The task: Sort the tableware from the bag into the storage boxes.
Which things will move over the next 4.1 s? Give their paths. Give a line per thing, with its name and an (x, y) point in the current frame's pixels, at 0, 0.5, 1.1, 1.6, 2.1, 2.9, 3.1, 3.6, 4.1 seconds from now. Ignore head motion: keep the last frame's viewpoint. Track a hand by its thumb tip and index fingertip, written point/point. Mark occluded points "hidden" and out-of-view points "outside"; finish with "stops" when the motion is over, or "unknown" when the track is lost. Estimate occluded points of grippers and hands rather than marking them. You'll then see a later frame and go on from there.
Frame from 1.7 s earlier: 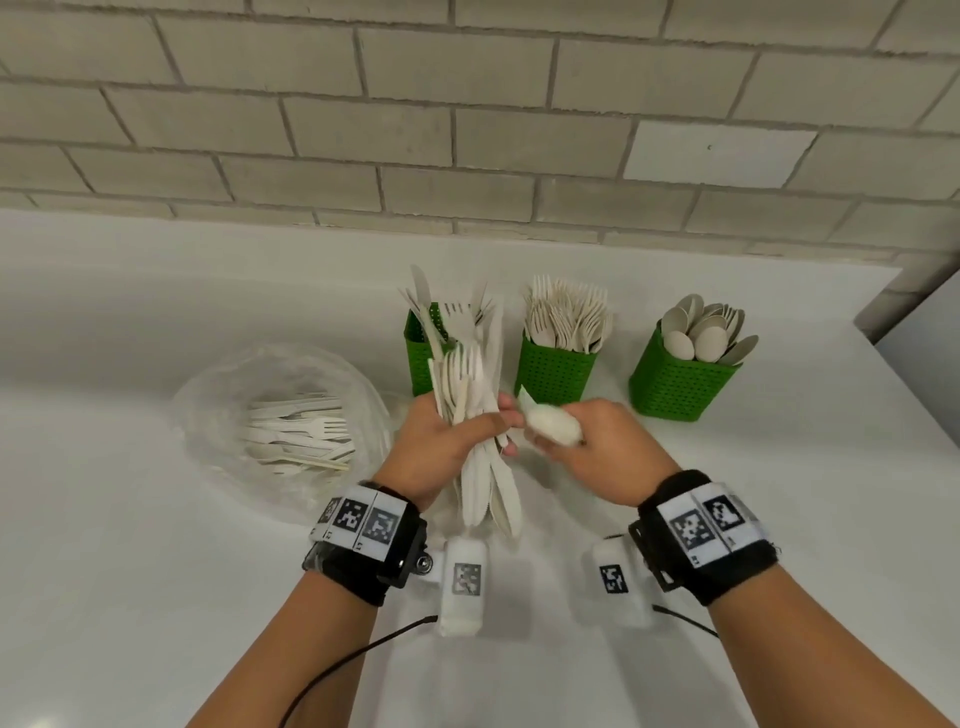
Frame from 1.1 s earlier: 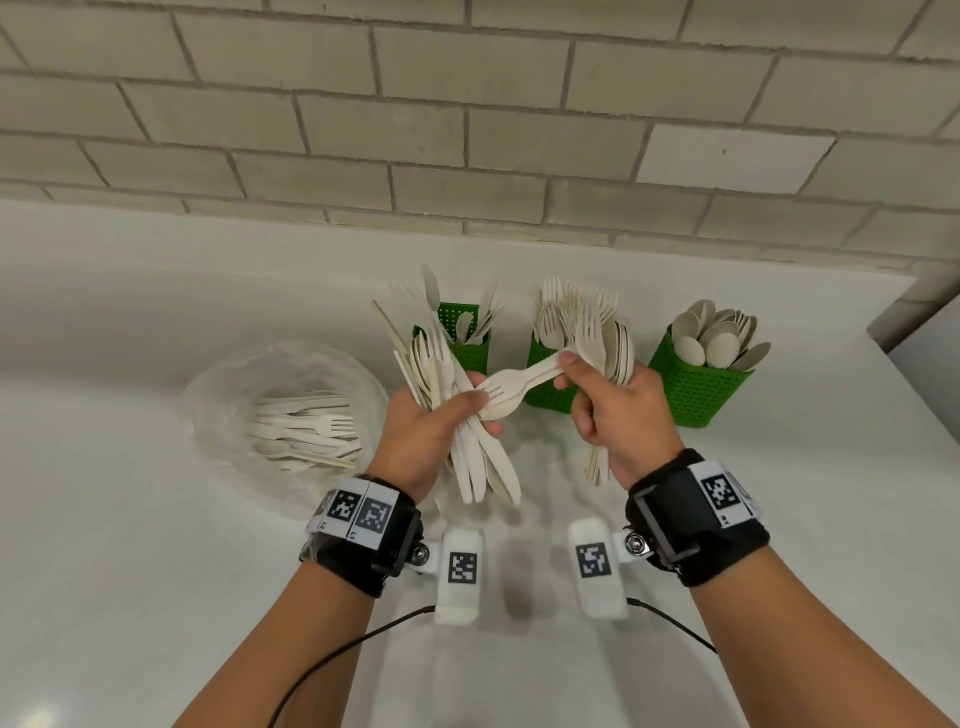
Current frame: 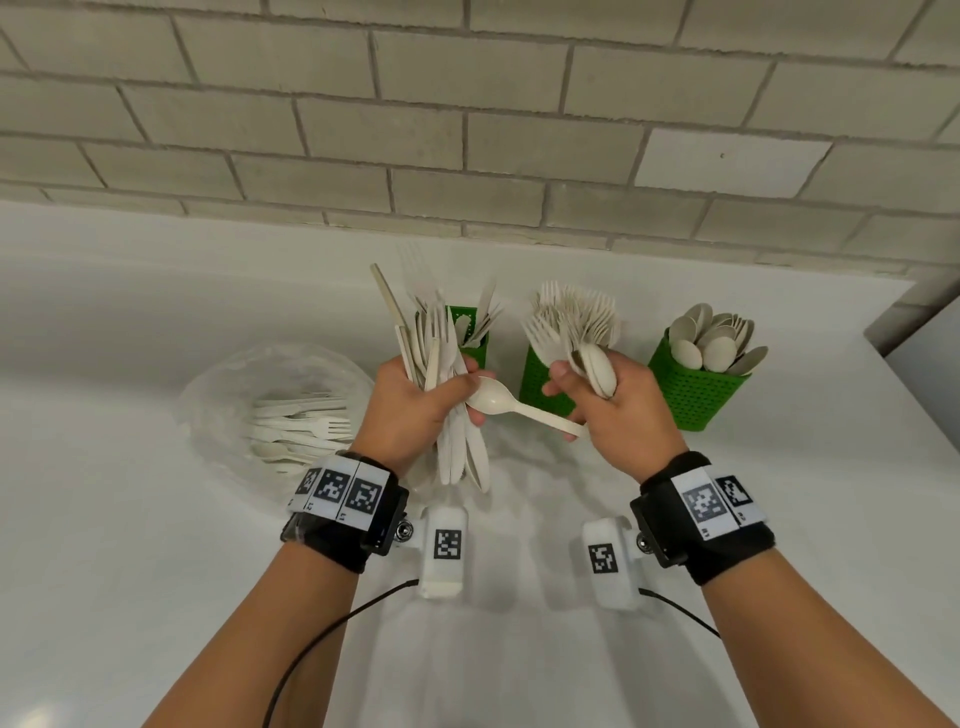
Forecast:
bunch of mixed white plastic cutlery: (442, 383) (473, 417) (485, 429) (477, 416) (412, 390) (498, 412) (494, 400) (520, 389) (516, 405)
bunch of white plastic spoons, forks and knives: (585, 368) (584, 372) (581, 371) (604, 364) (615, 373) (592, 353) (627, 337) (590, 371) (559, 396)
left hand: (472, 381)/(469, 373) (513, 425)/(517, 408) (526, 437)/(529, 425) (506, 407)/(511, 401) (436, 357)/(438, 354) (540, 407)/(537, 399) (528, 400)/(528, 403) (543, 410)/(526, 392) (542, 439)/(520, 420)
right hand: (557, 366)/(557, 372) (538, 369)/(554, 397) (528, 375)/(529, 388) (565, 330)/(561, 344) (563, 382)/(585, 380) (538, 334)/(542, 356) (576, 319)/(578, 344) (550, 376)/(557, 390) (538, 425)/(559, 390)

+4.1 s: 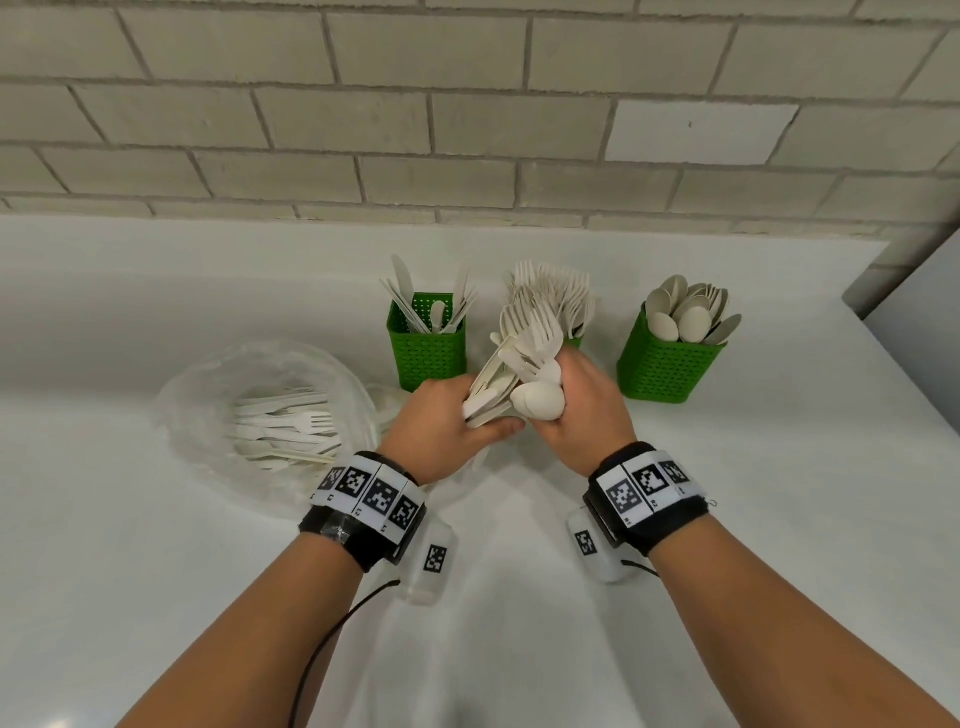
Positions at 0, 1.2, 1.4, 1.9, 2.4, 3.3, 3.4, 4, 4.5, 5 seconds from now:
bunch of mixed white plastic cutlery: (495, 387) (444, 384) (464, 392) (441, 394) (459, 383) (425, 362) (415, 353) (383, 342) (441, 360) (395, 332)
bunch of white plastic spoons, forks and knives: (537, 375) (575, 362) (570, 355) (543, 344) (539, 342) (582, 305) (581, 325) (562, 345) (575, 287) (530, 365)
left hand: (522, 419)/(500, 402) (482, 380)/(468, 421) (500, 390)/(498, 414) (484, 408)/(478, 428) (508, 386)/(516, 407) (460, 333)/(467, 340) (434, 312)/(444, 318) (417, 304)/(418, 330) (478, 314)/(479, 359) (396, 279)/(413, 309)
right hand: (517, 405)/(536, 369) (529, 363)/(536, 341) (527, 340)/(530, 346) (504, 408)/(526, 354) (481, 357)/(500, 367) (542, 297)/(547, 298) (525, 337)/(539, 324) (517, 359)/(527, 348) (527, 289)/(532, 278) (476, 396)/(494, 386)

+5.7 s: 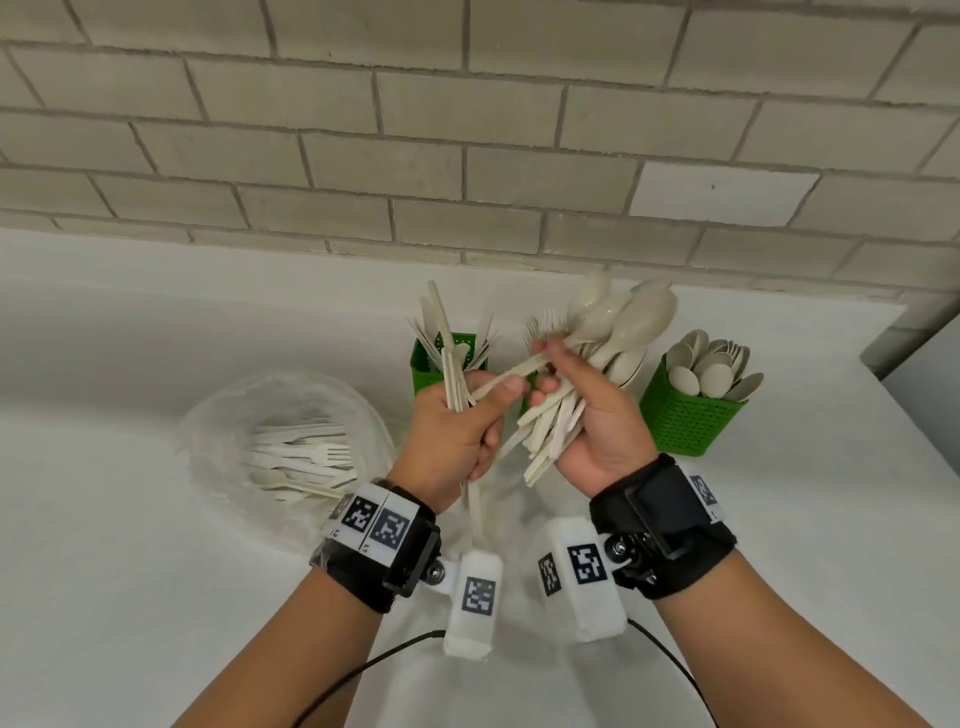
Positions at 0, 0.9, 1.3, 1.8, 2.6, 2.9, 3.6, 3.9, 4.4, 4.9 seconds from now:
bunch of mixed white plastic cutlery: (458, 390) (385, 337) (402, 368) (448, 385) (455, 367) (487, 375) (495, 394) (482, 407) (447, 388) (437, 353)
bunch of white plastic spoons, forks and knives: (590, 368) (592, 381) (637, 376) (596, 374) (620, 356) (610, 342) (642, 332) (550, 386) (629, 358) (600, 399)
left hand: (515, 380)/(523, 392) (398, 290)/(424, 322) (437, 343)/(448, 354) (456, 335)/(487, 369) (494, 359)/(500, 376) (514, 352)/(541, 391) (522, 392)/(519, 431) (518, 417)/(506, 446) (435, 322)/(473, 358) (410, 328)/(439, 326)
right hand: (548, 343)/(542, 343) (534, 414)/(558, 391) (579, 375)/(606, 354) (537, 380)/(550, 368) (573, 347)/(582, 329) (542, 349)/(549, 342) (572, 354)/(596, 343) (541, 432)/(554, 395) (574, 365)/(588, 364) (549, 408)/(565, 396)

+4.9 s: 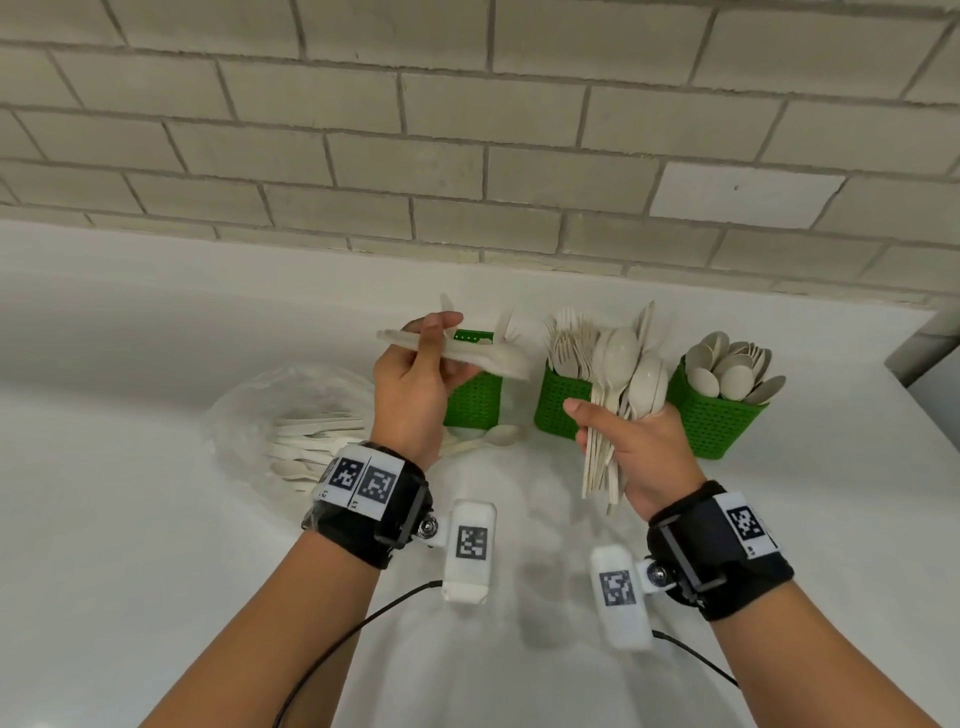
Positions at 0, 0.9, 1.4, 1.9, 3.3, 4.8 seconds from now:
bunch of mixed white plastic cutlery: (458, 350) (532, 379) (577, 396) (537, 448) (537, 399) (502, 410)
left hand: (432, 324)/(461, 322) (479, 448)/(478, 437) (592, 421)/(582, 372) (564, 491)/(561, 439) (581, 428)/(585, 379) (526, 457)/(546, 411)
right hand: (568, 406)/(584, 395) (575, 394)/(584, 380) (543, 405)/(544, 383) (521, 490)/(513, 447) (586, 358)/(580, 364) (484, 389)/(483, 383)

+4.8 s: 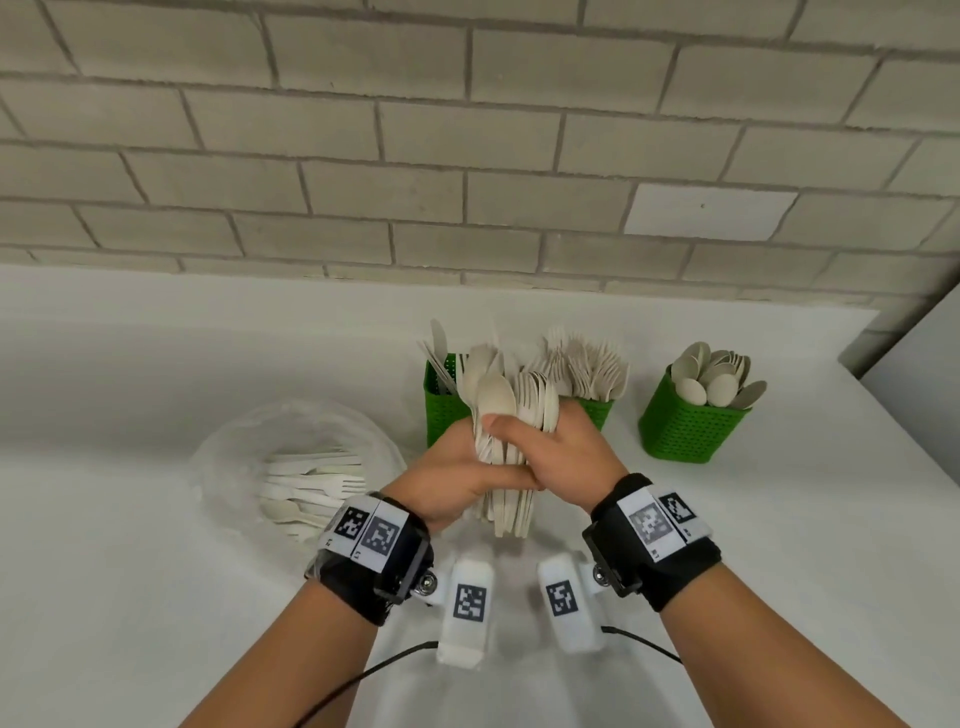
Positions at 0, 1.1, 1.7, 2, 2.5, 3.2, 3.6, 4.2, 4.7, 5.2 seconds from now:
bunch of mixed white plastic cutlery: (509, 435) (490, 419) (495, 412) (501, 412) (491, 408) (495, 400) (489, 394) (439, 389) (473, 391) (475, 398)
few white plastic knives: hidden hidden (602, 346) (577, 357) (615, 301) (587, 339) (619, 337) (717, 310) (633, 380) (586, 390)
left hand: (537, 481)/(552, 433) (528, 443)/(523, 413) (521, 444)/(509, 416) (522, 442)/(513, 394) (506, 439)/(492, 391) (472, 437)/(472, 393) (465, 430)/(461, 389) (470, 426)/(467, 410) (516, 418)/(511, 415) (524, 421)/(518, 419)
right hand: (489, 416)/(486, 409) (529, 394)/(535, 375) (652, 279)/(648, 279) (522, 354)/(530, 375) (603, 290)/(592, 320) (536, 370)/(529, 360) (563, 329)/(554, 332) (676, 262)/(671, 258) (631, 337)/(599, 320) (576, 351)/(561, 363)

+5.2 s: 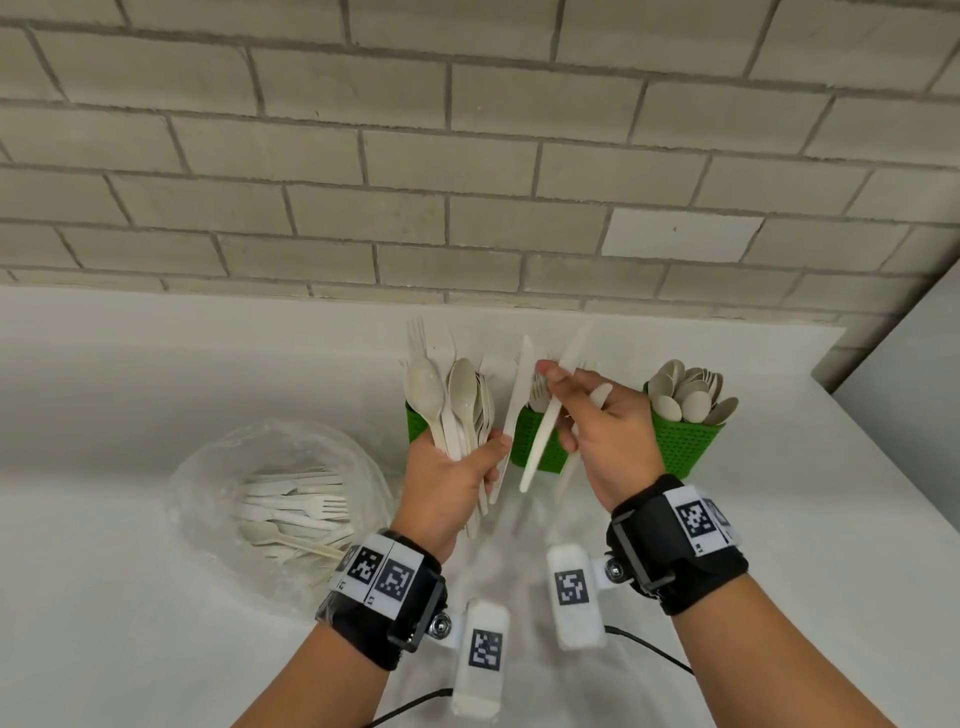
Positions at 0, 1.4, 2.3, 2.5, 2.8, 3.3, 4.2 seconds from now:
bunch of mixed white plastic cutlery: (454, 417) (341, 399) (401, 411) (431, 435) (463, 455) (473, 459) (490, 438)
few white plastic knives: (561, 408) (510, 317) hidden hidden hidden hidden hidden
few white plastic spoons: hidden hidden hidden hidden (514, 457) (598, 448) (608, 429)
left hand: (503, 439)/(496, 437) (394, 408)/(390, 405) (452, 421)/(441, 421) (472, 440)/(476, 428) (510, 461)/(510, 446) (515, 469)/(512, 459) (543, 470)/(518, 464)
right hand: (551, 371)/(537, 382) (524, 258)/(506, 281) (438, 363)/(430, 361) (475, 412)/(470, 397) (530, 429)/(526, 407) (620, 411)/(621, 392) (552, 397)/(565, 393)

